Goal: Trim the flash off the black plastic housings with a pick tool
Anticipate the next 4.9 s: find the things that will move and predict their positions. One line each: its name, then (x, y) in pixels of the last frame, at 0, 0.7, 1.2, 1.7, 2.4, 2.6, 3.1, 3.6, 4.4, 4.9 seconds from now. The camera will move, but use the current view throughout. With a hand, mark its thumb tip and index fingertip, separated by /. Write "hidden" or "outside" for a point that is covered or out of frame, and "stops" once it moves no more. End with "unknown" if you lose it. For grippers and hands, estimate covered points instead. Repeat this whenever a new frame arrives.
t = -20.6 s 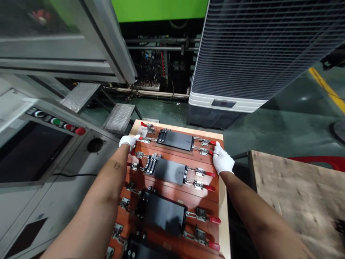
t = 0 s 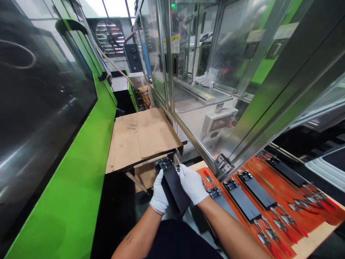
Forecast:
black plastic housing: (172, 186) (174, 182) (174, 183) (168, 177) (157, 158) (154, 163) (153, 160) (152, 160) (152, 161) (154, 159)
thin metal pick tool: (178, 160) (177, 160) (174, 160) (173, 166) (185, 167) (182, 164) (181, 176) (181, 177) (185, 169) (178, 176)
left hand: (166, 171)/(172, 172) (168, 168)/(174, 170) (169, 169)/(173, 171) (167, 164)/(163, 160) (165, 163)/(150, 147) (145, 156)/(152, 149) (131, 151)/(145, 137) (130, 152)/(143, 136) (129, 153)/(144, 136) (134, 150)/(149, 138)
right hand: (179, 171)/(177, 173) (179, 164)/(177, 171) (174, 166)/(174, 172) (175, 173)/(174, 181) (186, 176)/(185, 184) (187, 170)/(186, 179) (187, 177)/(183, 186) (188, 179)/(183, 186) (189, 174)/(181, 183) (186, 180)/(180, 184)

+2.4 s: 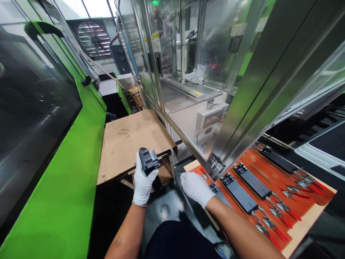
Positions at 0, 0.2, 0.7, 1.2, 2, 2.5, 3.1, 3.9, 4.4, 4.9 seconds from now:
black plastic housing: (149, 164) (146, 170) (142, 169) (141, 169) (141, 170) (143, 167) (144, 166) (148, 162) (153, 162) (153, 163)
thin metal pick tool: (179, 170) (176, 167) (174, 180) (174, 182) (178, 173) (172, 181) (164, 193) (172, 175) (166, 184) (166, 180)
left hand: (157, 168)/(141, 152) (135, 164)/(143, 155) (117, 163)/(133, 144) (115, 164)/(130, 143) (113, 164)/(131, 143) (120, 161)/(137, 145) (121, 161)/(136, 144) (135, 151)/(152, 147) (144, 149)/(159, 148) (143, 150)/(157, 150)
right hand: (181, 178)/(181, 187) (182, 173)/(181, 182) (180, 181)/(177, 191) (181, 184)/(178, 191) (182, 179)/(175, 188) (180, 184)/(174, 189) (172, 195)/(166, 201) (183, 180)/(176, 179) (179, 182)/(173, 187) (176, 179)/(177, 187)

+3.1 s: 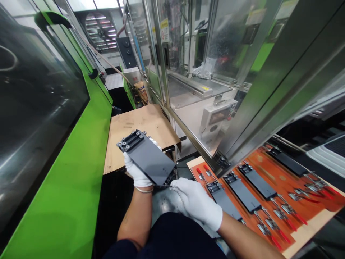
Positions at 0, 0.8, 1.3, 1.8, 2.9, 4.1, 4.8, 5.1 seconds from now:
black plastic housing: (148, 158) (152, 155) (157, 156) (157, 157) (159, 165) (163, 162) (135, 171) (133, 173)
thin metal pick tool: (167, 186) (176, 169) (169, 177) (170, 174) (171, 185) (169, 176) (167, 145) (168, 150)
left hand: (126, 152)/(141, 137) (140, 144)/(156, 141) (149, 142)/(163, 142) (147, 143)/(161, 144) (149, 152)/(160, 153) (152, 149)/(165, 155) (121, 166)/(132, 161) (121, 167)/(132, 162)
right hand: (175, 188)/(169, 193) (187, 174)/(179, 174) (183, 177)/(176, 181) (180, 173)/(180, 180) (180, 182)/(180, 191) (179, 177)/(175, 184) (165, 148)/(170, 150) (165, 150)/(170, 155)

